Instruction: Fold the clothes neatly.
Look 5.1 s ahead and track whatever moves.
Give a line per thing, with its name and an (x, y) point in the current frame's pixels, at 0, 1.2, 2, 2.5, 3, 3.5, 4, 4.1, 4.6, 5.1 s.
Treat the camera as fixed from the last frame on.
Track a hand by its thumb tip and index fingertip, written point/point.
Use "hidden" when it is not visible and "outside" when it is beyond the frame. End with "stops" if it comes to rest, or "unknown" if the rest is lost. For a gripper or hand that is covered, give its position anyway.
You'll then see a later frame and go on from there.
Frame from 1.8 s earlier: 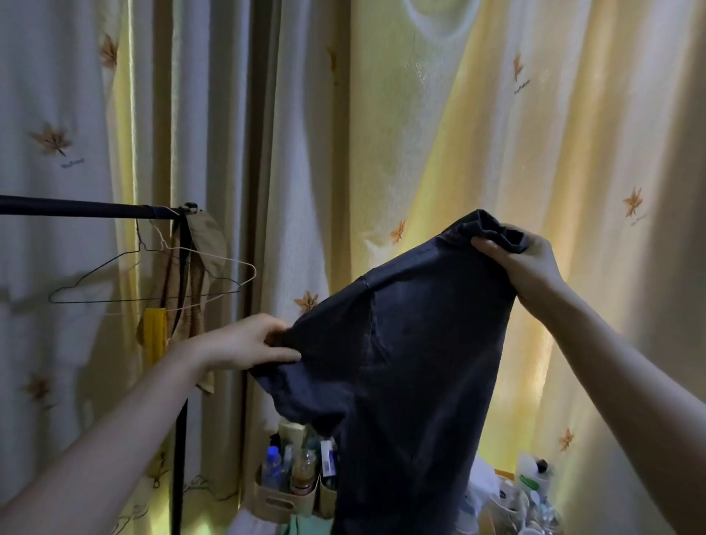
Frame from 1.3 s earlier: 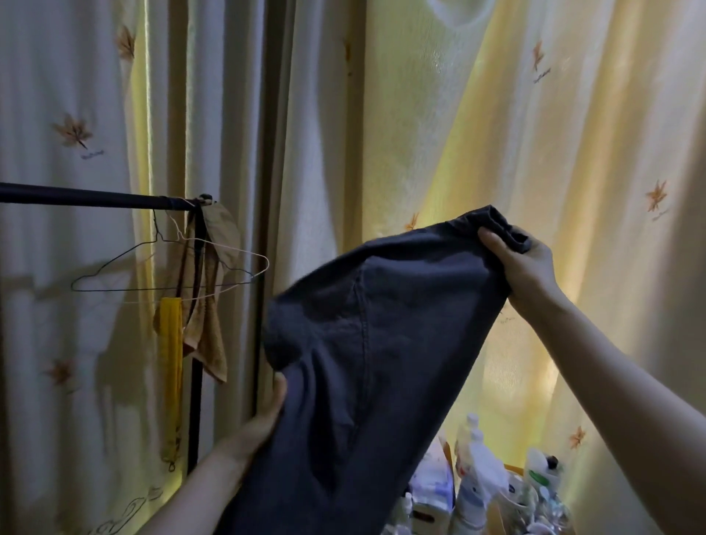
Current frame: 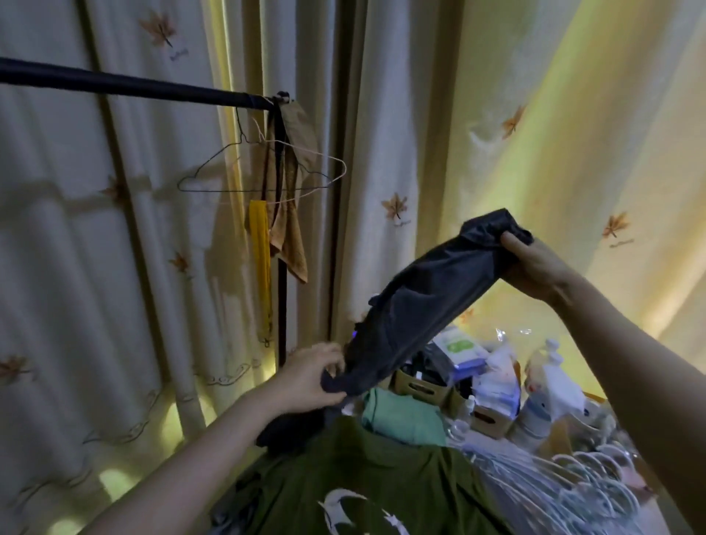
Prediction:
dark navy T-shirt: (403, 314) (364, 464) (392, 459) (409, 515) (389, 501) (428, 526) (389, 507) (389, 500) (412, 483) (400, 386)
left hand: (349, 396)/(342, 380) (339, 432)/(332, 417) (386, 458)/(394, 430) (383, 446)/(400, 470) (383, 462)/(394, 479) (434, 486)/(449, 508) (373, 468)/(373, 437) (382, 454)/(378, 417) (389, 448)/(391, 434) (377, 368)/(368, 360)
right hand: (487, 233)/(471, 228) (416, 446)/(437, 445) (429, 458)/(441, 443) (429, 463)/(454, 457) (430, 513)/(435, 528) (459, 515)/(441, 524) outside outside/(408, 530) (445, 477)/(434, 463) (435, 402)/(454, 391)

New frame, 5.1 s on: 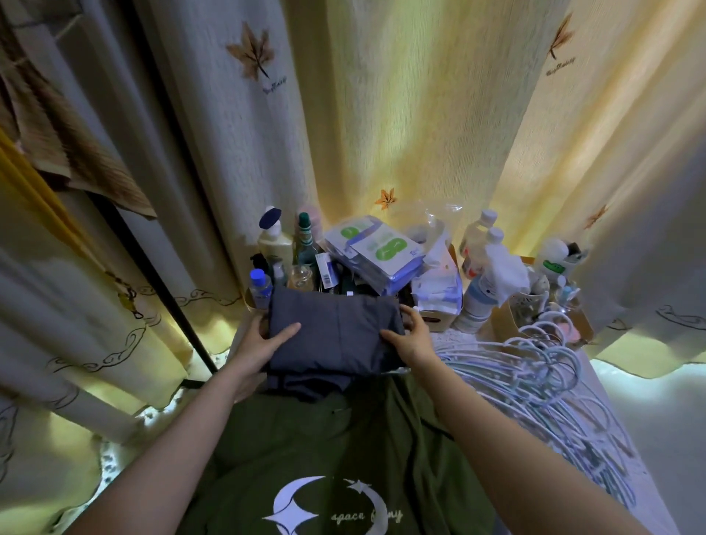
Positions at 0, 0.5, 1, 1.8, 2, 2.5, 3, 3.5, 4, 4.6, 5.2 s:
dark navy T-shirt: (333, 334) (341, 378) stops
olive green T-shirt with moon print: (336, 469) (334, 484) (331, 519) outside outside outside outside outside outside outside hidden
left hand: (297, 321)/(283, 309) (285, 395)/(271, 395) (267, 410)/(269, 407) (300, 440)/(294, 448) (320, 452)/(315, 454) (281, 469)/(276, 463) (264, 474)/(260, 469) (314, 534)/outside (210, 512)/(220, 513) outside outside/(365, 499)
right hand: (379, 333)/(396, 309) (401, 377)/(412, 363) (413, 435)/(414, 436) (354, 465)/(366, 407) (312, 469)/(308, 437) (451, 491)/(466, 527) (504, 478)/(500, 488) (434, 502)/(432, 520) (510, 461)/(506, 492) outside (337, 525)/(307, 447)

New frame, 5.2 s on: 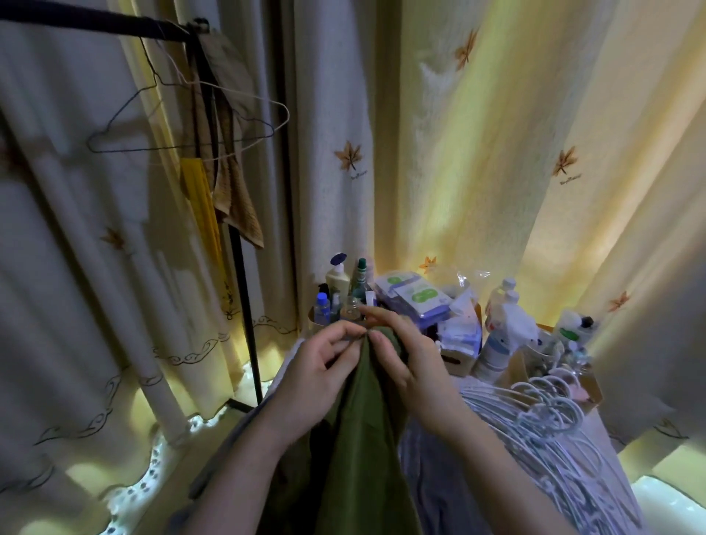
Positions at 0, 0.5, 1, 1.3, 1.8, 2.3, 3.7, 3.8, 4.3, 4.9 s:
olive green T-shirt with moon print: (359, 452) (414, 249) (453, 250) (471, 263) (471, 278) (427, 283) (359, 366) (365, 419) (390, 455) (398, 462)
left hand: (364, 340)/(377, 338) (351, 181)/(367, 166) (411, 245)/(409, 227) (361, 263)/(370, 261) (335, 267)/(338, 250) (309, 241)/(368, 272) (350, 418)/(349, 407) (384, 468)/(388, 459) (371, 496)/(368, 478) (417, 521)/(407, 503)
right hand: (365, 334)/(358, 307) (394, 117)/(419, 106) (436, 82)/(462, 69) (491, 101)/(513, 93) (531, 146)/(518, 148) (521, 121)/(520, 127) (480, 288)/(461, 285) (507, 346)/(490, 342) (546, 430)/(528, 414) (586, 497)/(576, 484)

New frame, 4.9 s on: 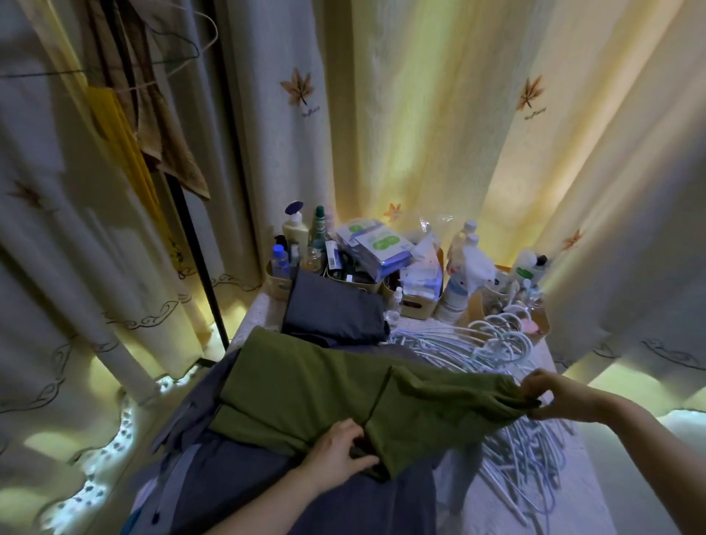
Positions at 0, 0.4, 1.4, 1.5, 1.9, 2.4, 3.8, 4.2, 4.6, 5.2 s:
olive green T-shirt with moon print: (359, 403) (359, 403) (353, 401) (356, 406) (354, 411) (352, 411) (322, 407) (320, 404) (315, 405) (270, 394)
left hand: (376, 453)/(368, 438) (382, 451)/(379, 425) (358, 448)/(358, 447) (360, 460)/(362, 460) (233, 402)/(215, 399) (221, 387)/(211, 395) (331, 400)/(321, 365) (310, 354)/(298, 351) (340, 436)/(352, 409) (263, 370)/(245, 343)
right hand: (528, 416)/(520, 406) (522, 437)/(517, 428) (519, 435)/(512, 427) (521, 436)/(510, 429) (502, 443)/(497, 438) (492, 425)/(506, 435) (392, 400)/(398, 416) (382, 402)/(393, 418) (367, 418)/(379, 401) (312, 399)/(323, 405)

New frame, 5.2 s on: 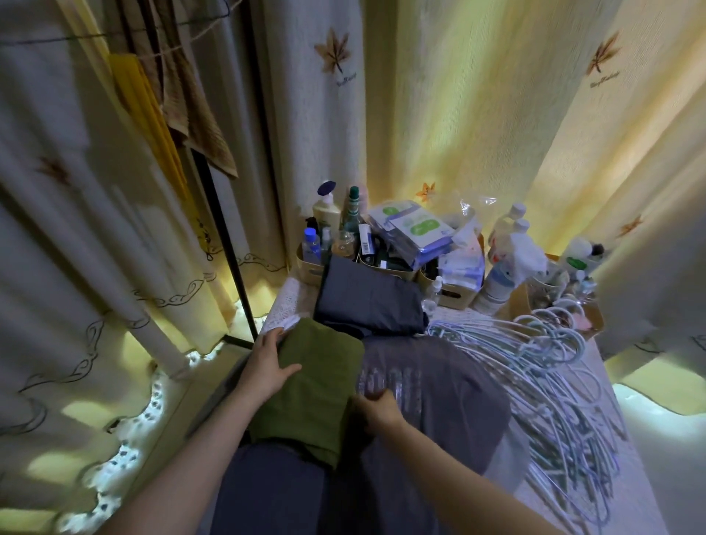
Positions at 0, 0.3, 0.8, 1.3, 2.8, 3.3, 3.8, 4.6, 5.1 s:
olive green T-shirt with moon print: (309, 388) (310, 390) (371, 347) (367, 283) (377, 292) stops
purple-gray T-shirt with lettering: (392, 447) (392, 447) (392, 447) (392, 447) (360, 436) (373, 422) (407, 408) (401, 437) (405, 442)
left hand: (300, 363)/(280, 332) (324, 363)/(310, 301) (363, 307)/(362, 299) (346, 269)/(323, 252) (349, 354)/(364, 352) (372, 339)/(364, 338) (329, 270)/(333, 274) (389, 357)/(399, 359) (401, 366)/(401, 372)
right hand: (351, 394)/(361, 400) (341, 394)/(347, 385) (403, 360)/(394, 339) (413, 284)/(419, 279) (355, 377)/(364, 359) (405, 365)/(432, 349) (501, 304)/(492, 317) (395, 357)/(410, 370) (407, 360)/(427, 374)

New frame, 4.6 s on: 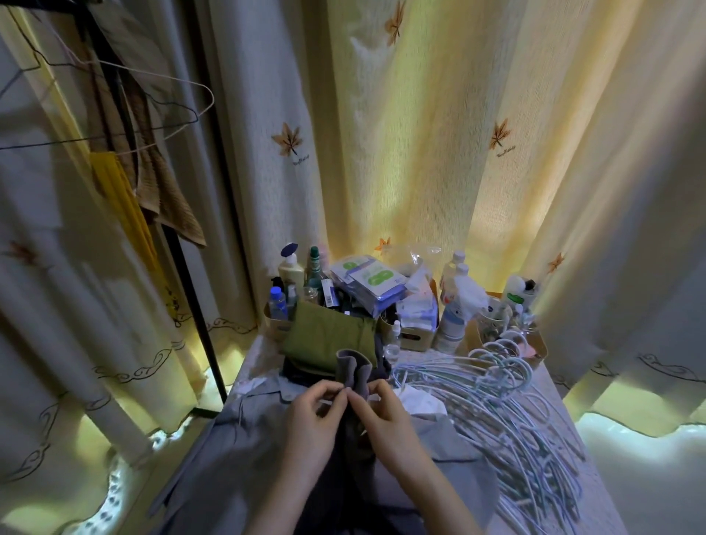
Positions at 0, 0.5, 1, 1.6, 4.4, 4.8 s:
purple-gray T-shirt with lettering: (351, 463) (355, 467) (371, 471) (349, 452) (407, 268) (383, 282)
left hand: (344, 395)/(352, 396) (353, 401)/(353, 406) (359, 419)/(355, 416) (344, 390)/(349, 382) (306, 285)/(322, 271) (292, 289)/(317, 278)
right hand: (348, 394)/(361, 403) (359, 396)/(376, 405) (366, 415)/(372, 420) (345, 384)/(357, 386) (480, 77)/(470, 92) (469, 89)/(458, 92)

